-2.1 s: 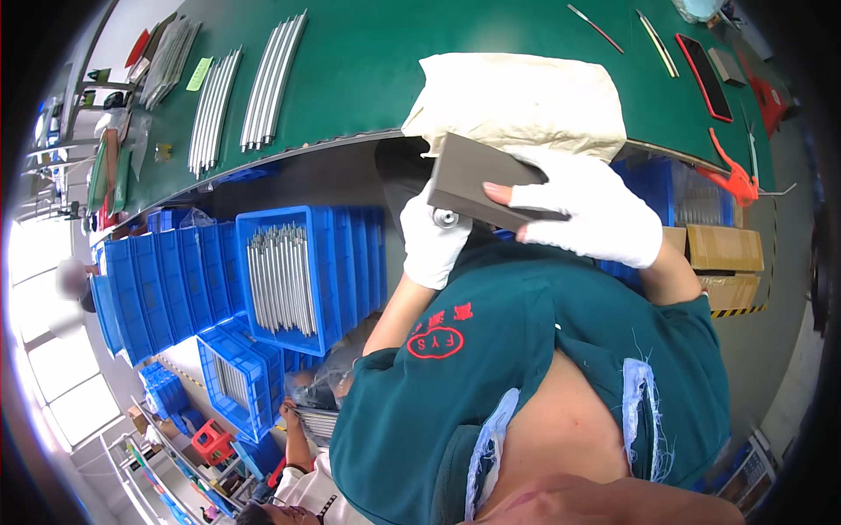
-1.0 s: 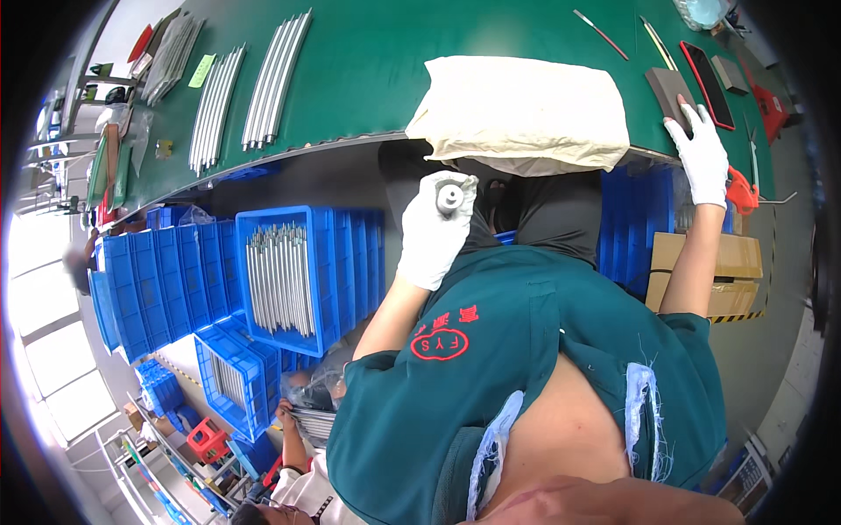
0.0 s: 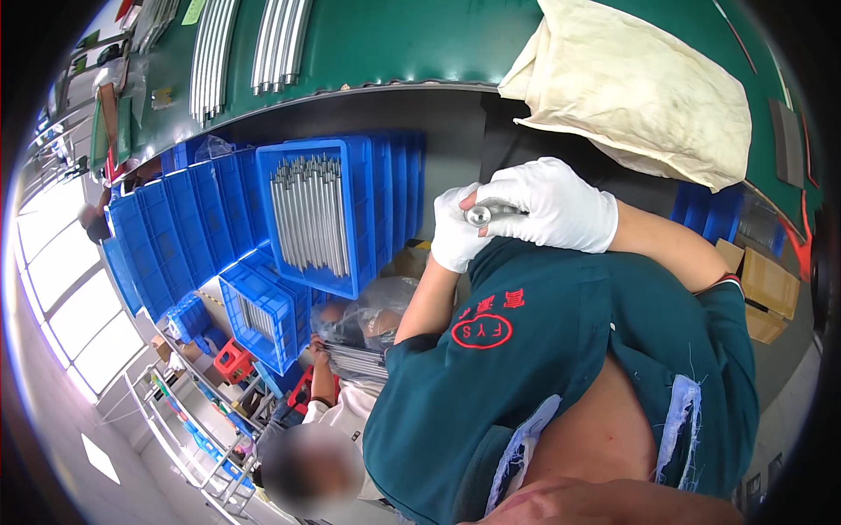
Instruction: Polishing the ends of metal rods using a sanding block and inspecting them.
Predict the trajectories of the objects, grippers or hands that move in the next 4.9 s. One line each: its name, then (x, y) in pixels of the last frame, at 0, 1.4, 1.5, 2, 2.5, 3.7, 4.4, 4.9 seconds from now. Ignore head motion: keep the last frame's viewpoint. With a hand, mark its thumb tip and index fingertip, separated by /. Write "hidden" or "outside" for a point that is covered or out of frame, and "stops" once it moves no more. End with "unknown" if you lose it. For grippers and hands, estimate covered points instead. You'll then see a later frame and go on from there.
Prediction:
silver metal rod: (478, 215) (500, 219) (503, 220) (539, 234) (549, 175) (667, 111) (652, 84) (627, 126)
left hand: (511, 215)/(490, 207) (513, 221)/(502, 203) (520, 223)/(510, 202) (559, 226)/(558, 211) (539, 189)/(534, 177) (608, 172)/(656, 220) (601, 174)/(630, 194) (579, 190)/(609, 235)
right hand: (489, 233)/(477, 206) (514, 250)/(501, 218) (516, 253)/(503, 219) (555, 288)/(535, 238) (546, 224)/(550, 197) (723, 27)/(688, 9) (713, 30)/(649, 13) (691, 74)/(627, 70)

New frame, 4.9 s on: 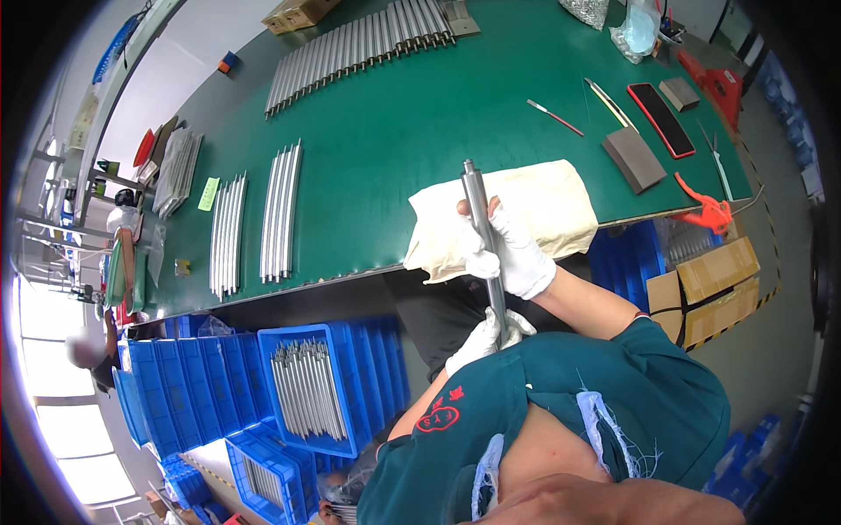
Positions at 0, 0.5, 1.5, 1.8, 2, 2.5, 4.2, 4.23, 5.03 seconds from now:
silver metal rod: (489, 249) (502, 204) (478, 191) (414, 159) (373, 102) (381, 40) hidden hidden hidden
silver metal rod: (292, 209) (292, 209) (292, 209) (292, 209) (292, 209) (292, 209) (306, 199) (306, 200) (404, 240)
left hand: (484, 308)/(530, 331) (431, 257)/(516, 244) (464, 264)/(488, 278) (414, 243)/(423, 244) (380, 152)/(390, 159) (389, 43)/(374, 56) (330, 188)/(310, 178) (324, 187)/(307, 179) (428, 231)/(441, 229)
right hand: (496, 193)/(461, 218) (502, 94)/(476, 103) (485, 87)/(455, 96) (429, 94)/(399, 107) (418, 126)/(406, 123) (424, 146)/(410, 137) (431, 98)/(407, 92) (436, 92)/(407, 87) (453, 311)/(440, 300)

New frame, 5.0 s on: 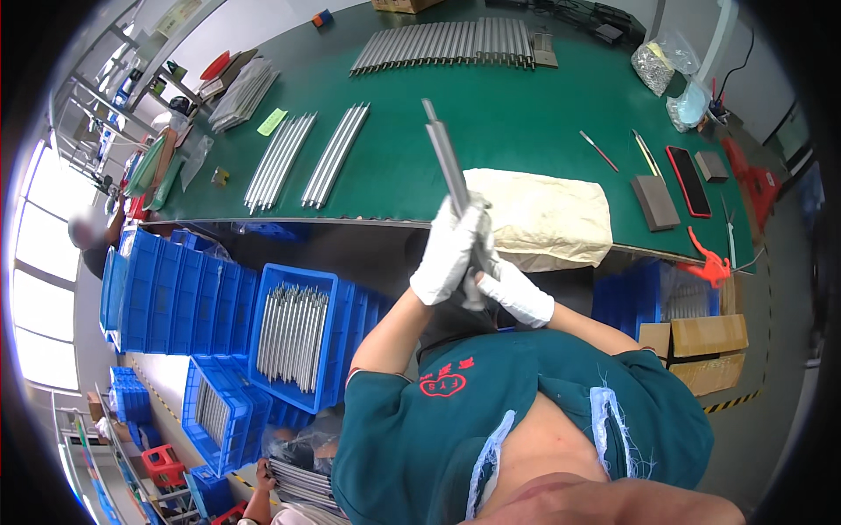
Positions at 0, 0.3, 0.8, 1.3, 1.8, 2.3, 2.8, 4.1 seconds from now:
gray sanding block: (654, 202) (654, 202) (654, 202) (654, 202) (654, 202) (654, 202) (654, 202) (526, 184)
silver metal rod: (457, 194) (538, 225) (554, 229) (552, 227) (549, 227) (549, 226) (542, 239) (531, 262)
bunch of three silver metal rods: (332, 155) (329, 158) (363, 153) (418, 152) (432, 154) stops
left hand: (478, 196)/(487, 202) (380, 141)/(344, 123) (413, 158)/(377, 132) (446, 165)/(434, 138) (456, 148)/(454, 130) (568, 169)/(550, 173) (521, 257)/(536, 240) (524, 267)/(542, 294)
right hand: (473, 279)/(461, 271) (519, 287)/(524, 301) (541, 276)/(540, 297) (540, 278)/(536, 296) (535, 278)/(533, 296) (527, 284)/(527, 302) (521, 287)/(520, 292) (541, 210)/(515, 190)

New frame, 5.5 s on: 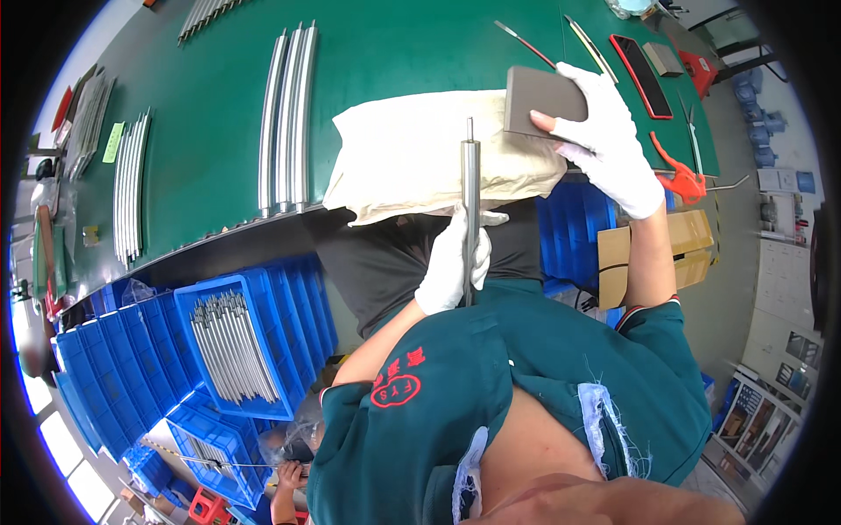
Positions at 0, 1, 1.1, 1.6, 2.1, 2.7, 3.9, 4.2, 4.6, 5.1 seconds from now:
gray sanding block: (545, 105) (458, 109) (506, 107) (529, 104) (471, 103) (546, 108) (596, 106) stops
silver metal rod: (470, 210) (473, 210) (473, 209) (466, 210) (478, 208) (467, 210) (450, 214) stops
left hand: (462, 206)/(501, 227) (496, 217)/(498, 226) (494, 216)/(497, 227) (468, 214)/(485, 222) (500, 215)/(498, 223) (465, 210)/(485, 221) (469, 213)/(472, 220) stops
right hand: (560, 143)/(539, 113) (483, 142)/(443, 121) (530, 140)/(498, 116) (551, 147)/(524, 112) (501, 135)/(466, 112) (562, 147)/(541, 116) (452, 272)/(452, 272) (460, 267)/(452, 273) (462, 264)/(446, 267) (461, 264)/(447, 266)

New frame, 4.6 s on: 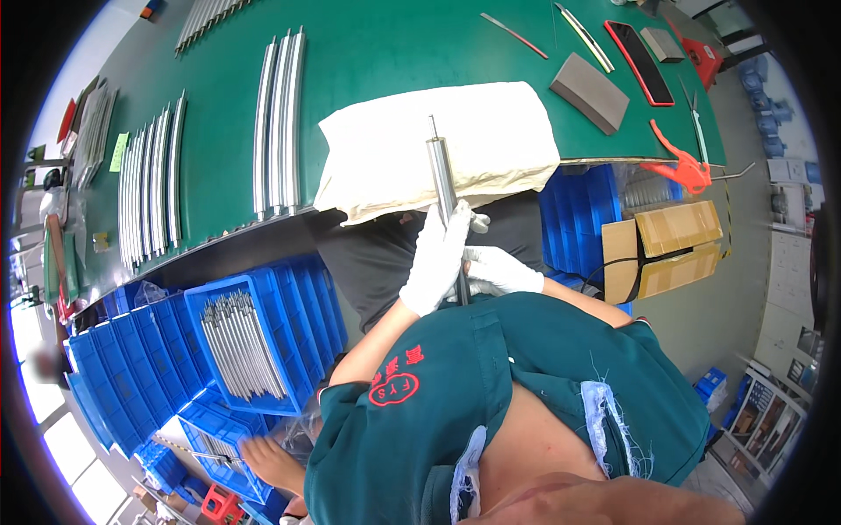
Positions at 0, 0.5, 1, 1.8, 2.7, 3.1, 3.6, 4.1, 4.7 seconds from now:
gray sanding block: (590, 93) (590, 93) (590, 93) (590, 93) (590, 93) (590, 93) (590, 93) (592, 91) (500, 87)
silver metal rod: (448, 207) (451, 208) (453, 208) (464, 207) (462, 192) (463, 203) (466, 203) (469, 202) (472, 199)
left hand: (462, 206)/(468, 214) (463, 207)/(468, 215) (468, 209)/(469, 217) (488, 231)/(478, 234) (471, 207)/(469, 203) (468, 199)/(485, 220) (465, 201)/(489, 221) (474, 196)/(492, 219) (489, 199)/(492, 215)
right hand: (460, 261)/(446, 264) (460, 261)/(447, 263) (461, 261)/(446, 263) (499, 246)/(470, 240) (467, 264)/(468, 269) (479, 258)/(458, 258) (474, 269)/(467, 263) (597, 115)/(602, 77) (515, 118)/(491, 94)

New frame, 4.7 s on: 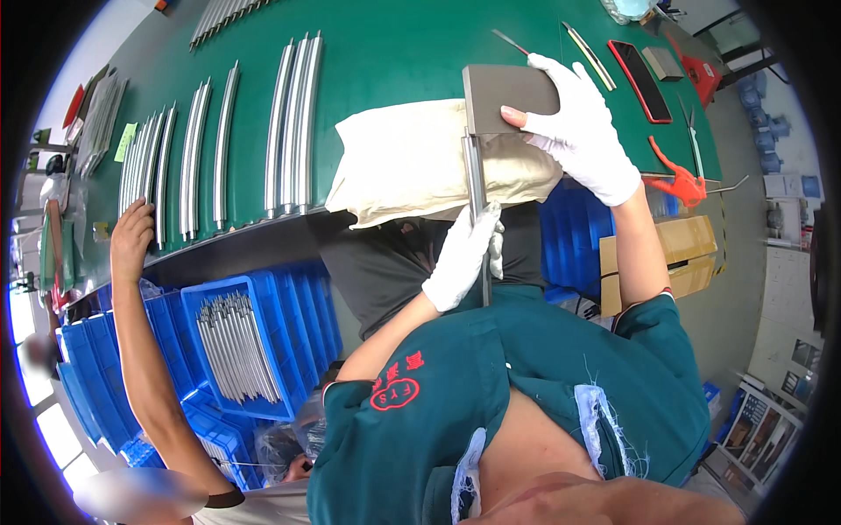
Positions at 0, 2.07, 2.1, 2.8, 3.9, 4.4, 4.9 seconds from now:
gray sanding block: (511, 100) (599, 114) (599, 114) (526, 103) (461, 108) (545, 104) (555, 111)
left hand: (495, 207)/(497, 224) (496, 216)/(495, 226) (490, 215)/(490, 225) (503, 211)/(497, 221) (503, 216)/(496, 220) (522, 212)/(510, 221) (483, 211)/(491, 221)
right hand: (523, 130)/(502, 106) (580, 185)/(584, 167) (563, 209)/(564, 198) (543, 141)/(526, 109) (489, 124)/(461, 97) (565, 136)/(542, 113) (569, 147)/(554, 121)

